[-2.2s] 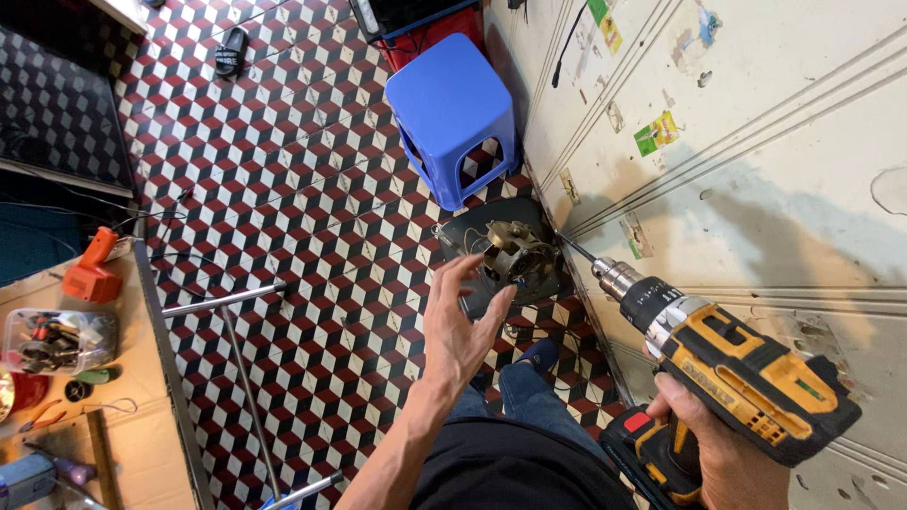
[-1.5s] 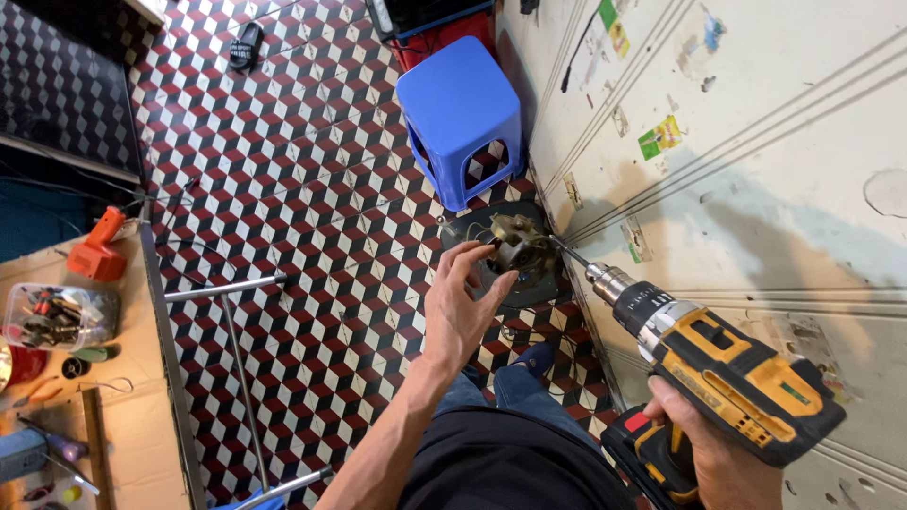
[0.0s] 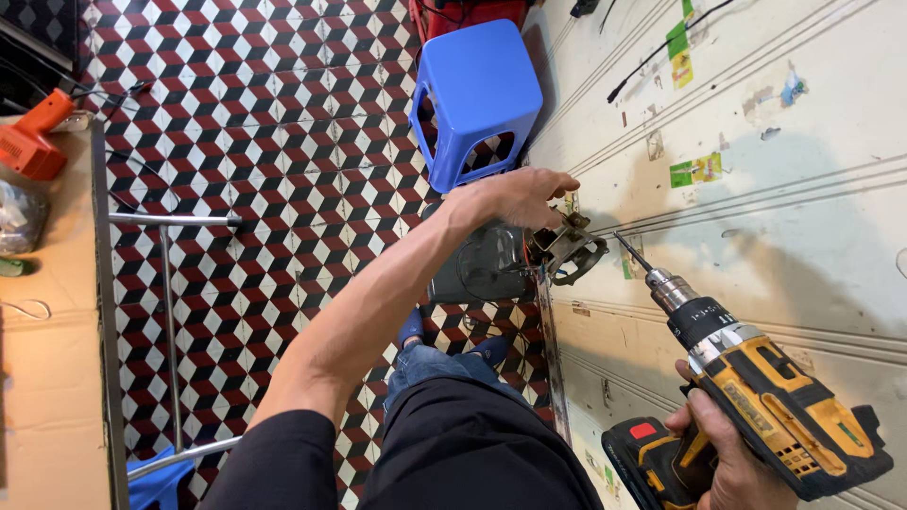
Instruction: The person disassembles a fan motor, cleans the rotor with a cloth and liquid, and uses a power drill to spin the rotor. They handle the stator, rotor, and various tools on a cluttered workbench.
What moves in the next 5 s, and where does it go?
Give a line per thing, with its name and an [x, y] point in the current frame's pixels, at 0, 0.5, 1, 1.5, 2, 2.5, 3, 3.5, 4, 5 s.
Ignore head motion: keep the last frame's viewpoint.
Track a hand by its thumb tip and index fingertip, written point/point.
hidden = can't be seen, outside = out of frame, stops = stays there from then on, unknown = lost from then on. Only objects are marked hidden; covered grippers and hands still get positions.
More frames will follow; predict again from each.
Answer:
yellow and black cordless drill: [758, 394] [779, 399] [794, 396] [786, 398] [731, 378] [723, 382] [699, 377] [688, 362] [683, 357] [667, 360]
metal fan motor housing with wires: [570, 248] [572, 245] [575, 237] [480, 183] [417, 248] [408, 267] [400, 277] stops
left hand: [552, 222]/[575, 180] [545, 239]/[575, 221] [545, 224]/[589, 204] [472, 213]/[468, 190] [423, 269]/[427, 259] [414, 278]/[429, 272] [405, 287]/[423, 282] [400, 282]/[423, 277] [391, 278]/[428, 284] [394, 278]/[434, 286]
right hand: [695, 396]/[721, 364] [707, 394]/[740, 362] [721, 393]/[750, 363] [719, 393]/[733, 363] [670, 390]/[682, 351] [665, 390]/[678, 342] [646, 385]/[656, 346] [635, 374]/[646, 336] [629, 368]/[640, 328] [620, 372]/[629, 334]

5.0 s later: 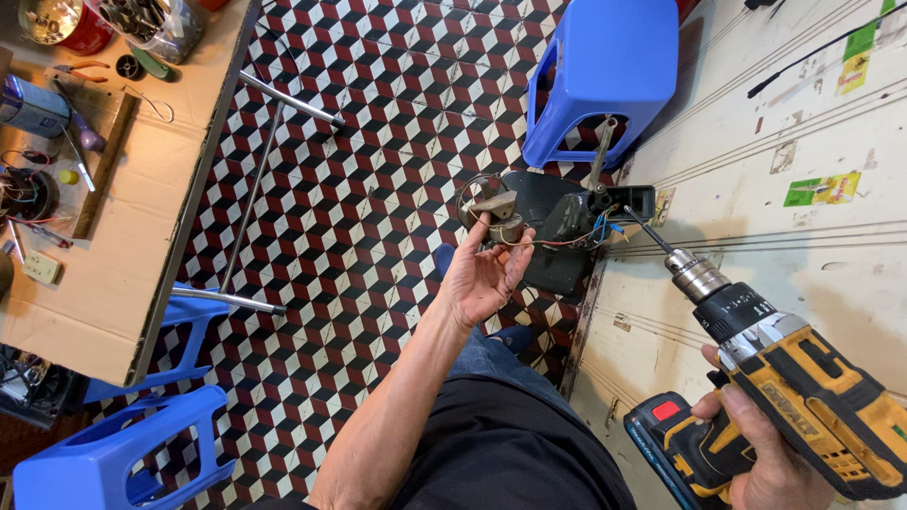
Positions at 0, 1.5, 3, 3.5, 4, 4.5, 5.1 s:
yellow and black cordless drill: [802, 391] [817, 388] [714, 372] [664, 377] [667, 369] [647, 348] [664, 356]
metal fan motor housing with wires: [492, 213] [504, 210] [530, 212] [517, 210] stops
left hand: [482, 215]/[522, 232] [505, 218]/[530, 228] [512, 225]/[539, 200] [497, 197]/[530, 187] [476, 186]/[542, 197] [493, 190]/[539, 196] [508, 196]/[554, 200]
right hand: [730, 386]/[754, 346] [738, 392]/[754, 346] [655, 378]/[664, 363] [622, 403]/[607, 375] [600, 400]/[594, 362] [611, 390]/[613, 346] [597, 403]/[613, 346]

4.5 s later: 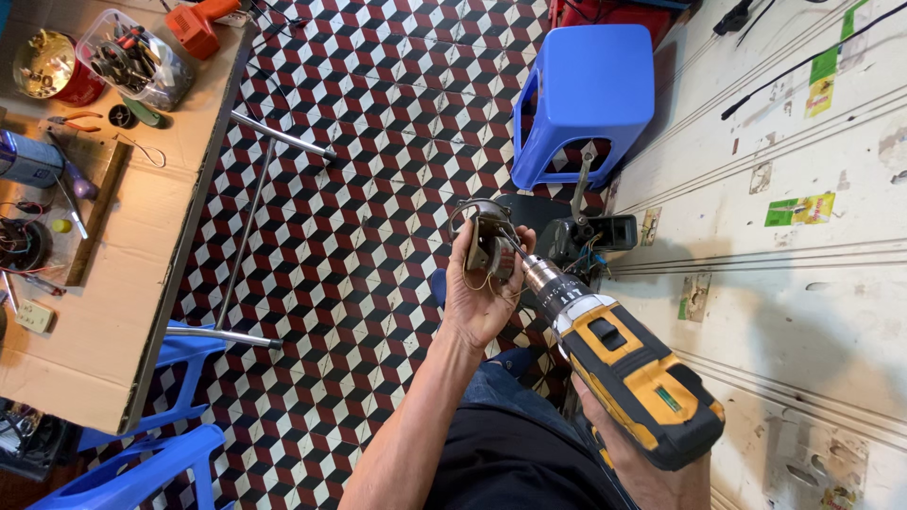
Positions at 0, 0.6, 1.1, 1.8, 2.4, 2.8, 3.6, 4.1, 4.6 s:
yellow and black cordless drill: [624, 363] [637, 370] [639, 374] [600, 409] [609, 399] [594, 404] [592, 401] [594, 399] [668, 417]
left hand: [463, 223]/[508, 225] [477, 228]/[523, 228] [480, 230]/[526, 231] [482, 237]/[516, 243] [473, 229]/[514, 214] [470, 235]/[507, 218] [482, 239]/[514, 222] [477, 223]/[516, 223] [464, 230]/[530, 237]
right hand: [595, 408]/[588, 364] [580, 422]/[585, 363] [573, 410]/[591, 340] [588, 422]/[611, 334] [557, 420]/[581, 345] [559, 400]/[582, 331] [554, 413]/[576, 351] [579, 409]/[606, 350] [583, 419]/[610, 362]

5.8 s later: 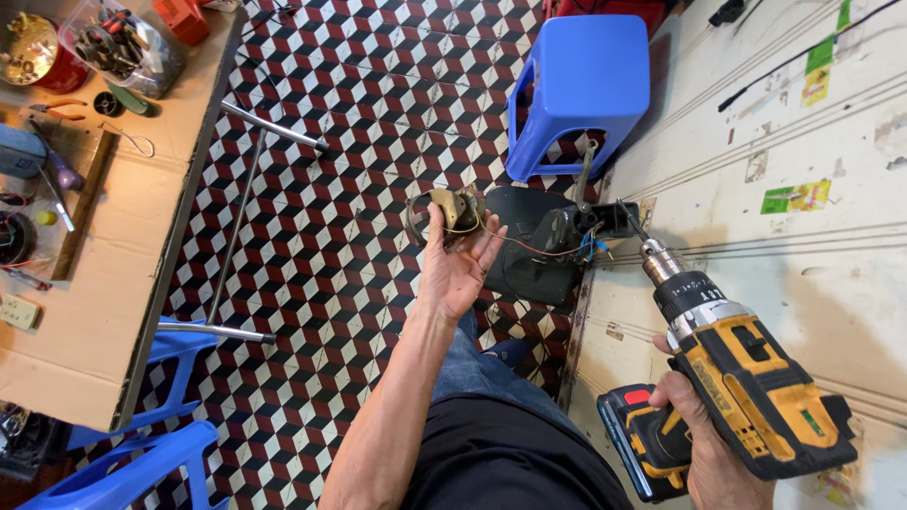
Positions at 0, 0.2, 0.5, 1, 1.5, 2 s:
yellow and black cordless drill: [744, 380] [751, 377] [758, 372] [757, 373] [760, 367] [753, 361]
metal fan motor housing with wires: [448, 217] [444, 214] [439, 216] [441, 218] [442, 209] [481, 246]
left hand: [428, 209]/[474, 210] [426, 208]/[468, 211] [423, 211]/[464, 214] [431, 216]/[462, 217] [433, 212]/[459, 217] [473, 251]/[494, 258]
right hand: [670, 372]/[687, 338] [679, 366]/[696, 336] [688, 363]/[702, 334] [684, 363]/[702, 330] [686, 360]/[704, 329] [685, 357]/[695, 329]

